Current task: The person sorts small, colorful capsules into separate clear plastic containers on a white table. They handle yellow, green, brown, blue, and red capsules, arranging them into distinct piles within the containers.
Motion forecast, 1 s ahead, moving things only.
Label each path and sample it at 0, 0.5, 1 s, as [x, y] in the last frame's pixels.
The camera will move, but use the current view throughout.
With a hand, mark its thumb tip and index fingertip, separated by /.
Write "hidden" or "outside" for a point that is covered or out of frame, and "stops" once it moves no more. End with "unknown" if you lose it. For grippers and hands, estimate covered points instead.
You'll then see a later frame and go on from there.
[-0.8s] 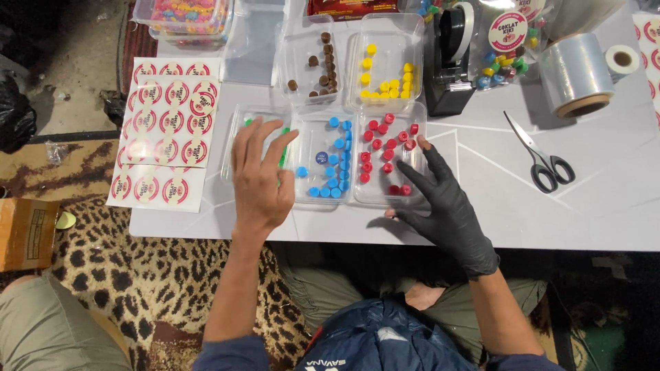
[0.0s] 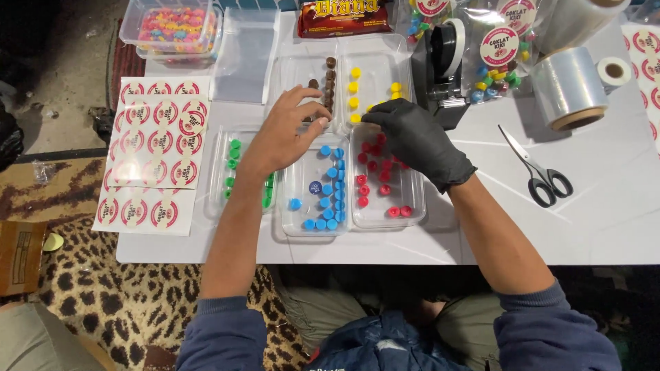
left hand: [325, 120]/[327, 120] [335, 267]/[335, 190] [348, 239]/[340, 194]
right hand: [379, 125]/[363, 120] [386, 128]/[367, 110] [387, 119]/[378, 107]

